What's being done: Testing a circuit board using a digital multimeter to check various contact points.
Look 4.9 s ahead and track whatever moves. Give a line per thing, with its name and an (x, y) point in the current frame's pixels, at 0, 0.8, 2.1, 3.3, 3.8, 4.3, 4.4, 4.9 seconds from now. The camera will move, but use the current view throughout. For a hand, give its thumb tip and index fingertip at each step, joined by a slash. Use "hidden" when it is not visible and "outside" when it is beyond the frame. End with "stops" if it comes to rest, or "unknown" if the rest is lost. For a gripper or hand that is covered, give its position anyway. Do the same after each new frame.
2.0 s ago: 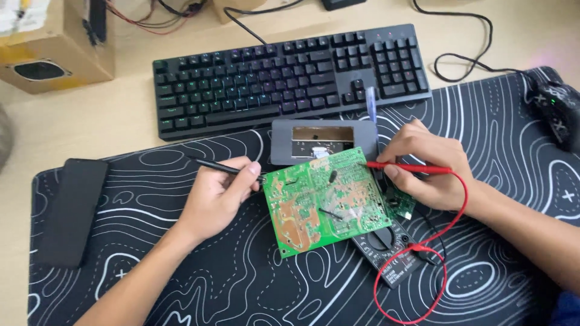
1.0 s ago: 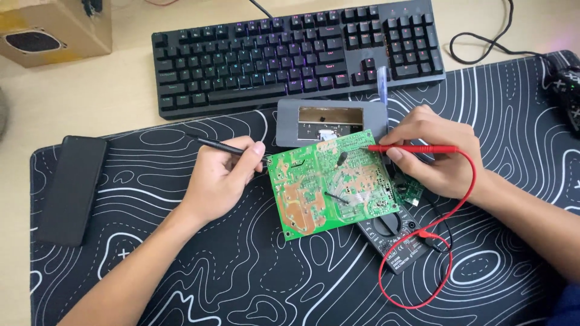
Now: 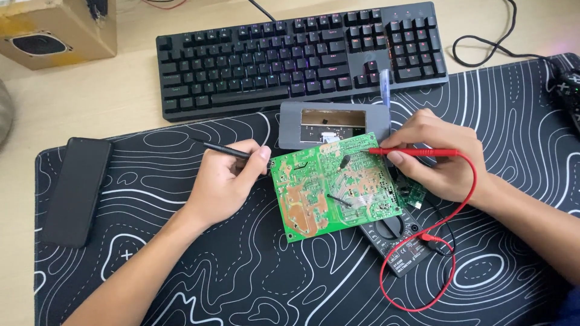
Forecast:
red multimeter probe: (412, 152) (398, 153) (419, 144) (416, 138) (415, 135) (414, 133) (414, 132) (411, 137)
right hand: (389, 155)/(384, 146) (377, 159)/(371, 145) (395, 145)/(390, 139) (396, 143)/(391, 141) (396, 141)/(391, 132) (397, 139)/(389, 132) (397, 140)/(390, 133) (390, 145)/(385, 138)

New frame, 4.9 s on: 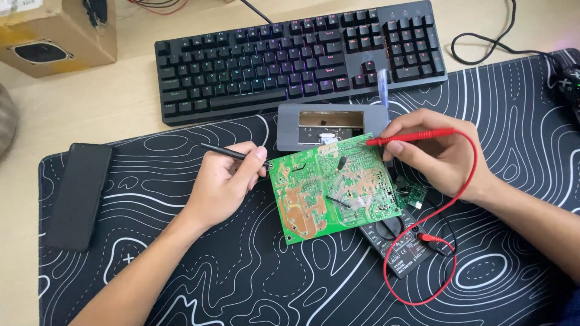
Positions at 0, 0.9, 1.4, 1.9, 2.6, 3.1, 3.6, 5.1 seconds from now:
red multimeter probe: (410, 137) (403, 139) (414, 133) (418, 131) (399, 145) (415, 138) (422, 130) (406, 148)
right hand: (389, 145)/(384, 138) (382, 144)/(377, 140) (391, 137)/(388, 135) (395, 136)/(393, 134) (378, 152)/(372, 146) (391, 142)/(390, 141) (400, 133)/(400, 138) (386, 156)/(381, 154)

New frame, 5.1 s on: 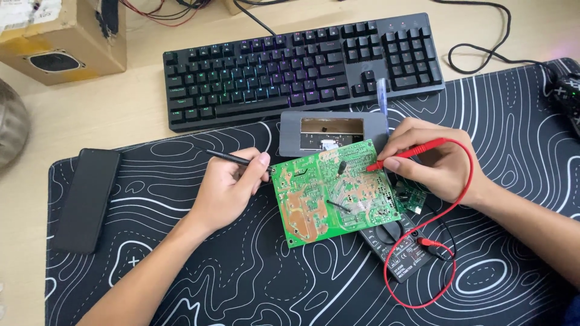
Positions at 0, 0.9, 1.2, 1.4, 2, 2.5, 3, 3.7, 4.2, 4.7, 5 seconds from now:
red multimeter probe: (405, 154) (407, 156) (412, 152) (414, 151) (418, 148) (414, 148) (414, 149) (406, 149) stops
black multimeter probe: (238, 160) (239, 160) (238, 159) (238, 159) (238, 159) (238, 161) (239, 162) (245, 145) stops
left hand: (264, 157)/(260, 189) (265, 157)/(262, 187) (265, 157)/(263, 186) (265, 157)/(264, 186) (266, 157)/(265, 186) (268, 160)/(264, 185) (271, 163)/(264, 184) (271, 163)/(268, 167) (266, 165)/(275, 163) stops
right hand: (385, 161)/(381, 160) (387, 161)/(384, 161) (391, 155)/(389, 158) (392, 154)/(391, 157) (397, 152)/(395, 157) (393, 153)/(390, 155) (393, 153)/(390, 155) (387, 154)/(383, 152) stops

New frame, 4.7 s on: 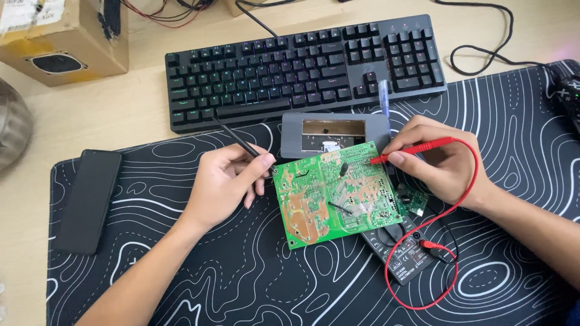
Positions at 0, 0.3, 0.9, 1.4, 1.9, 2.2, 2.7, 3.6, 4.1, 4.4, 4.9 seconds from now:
red multimeter probe: (411, 150) (408, 152) (412, 149) (415, 147) (418, 146) (421, 143) (421, 146) (423, 157) (415, 171) (409, 169) (415, 155)
left hand: (269, 160)/(272, 164) (269, 160)/(274, 166) (268, 161)/(273, 173) (267, 159)/(268, 191) (267, 159)/(277, 183) (267, 159)/(279, 180) stops
right hand: (390, 155)/(387, 153) (388, 158)/(384, 153) (390, 153)/(387, 150) (394, 149)/(390, 148) (396, 147)/(393, 149) (400, 143)/(399, 148) (401, 146)/(400, 151) (402, 157)/(398, 166) (392, 177)/(392, 181) (389, 174)/(386, 175) (394, 156)/(391, 160)

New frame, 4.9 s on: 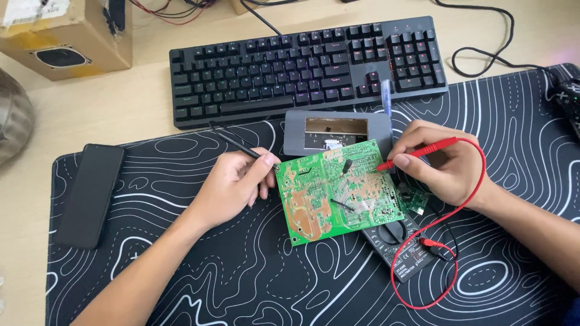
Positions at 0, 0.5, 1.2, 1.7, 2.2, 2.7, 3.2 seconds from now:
red multimeter probe: (417, 154) (419, 150) (422, 149) (422, 147) (417, 146) (403, 157) (411, 152)
right hand: (396, 155)/(393, 159) (398, 151)/(394, 154) (402, 150)/(399, 156) (400, 150)/(398, 153) (396, 149)/(392, 148) (384, 167)/(377, 154) (389, 157)/(384, 151)

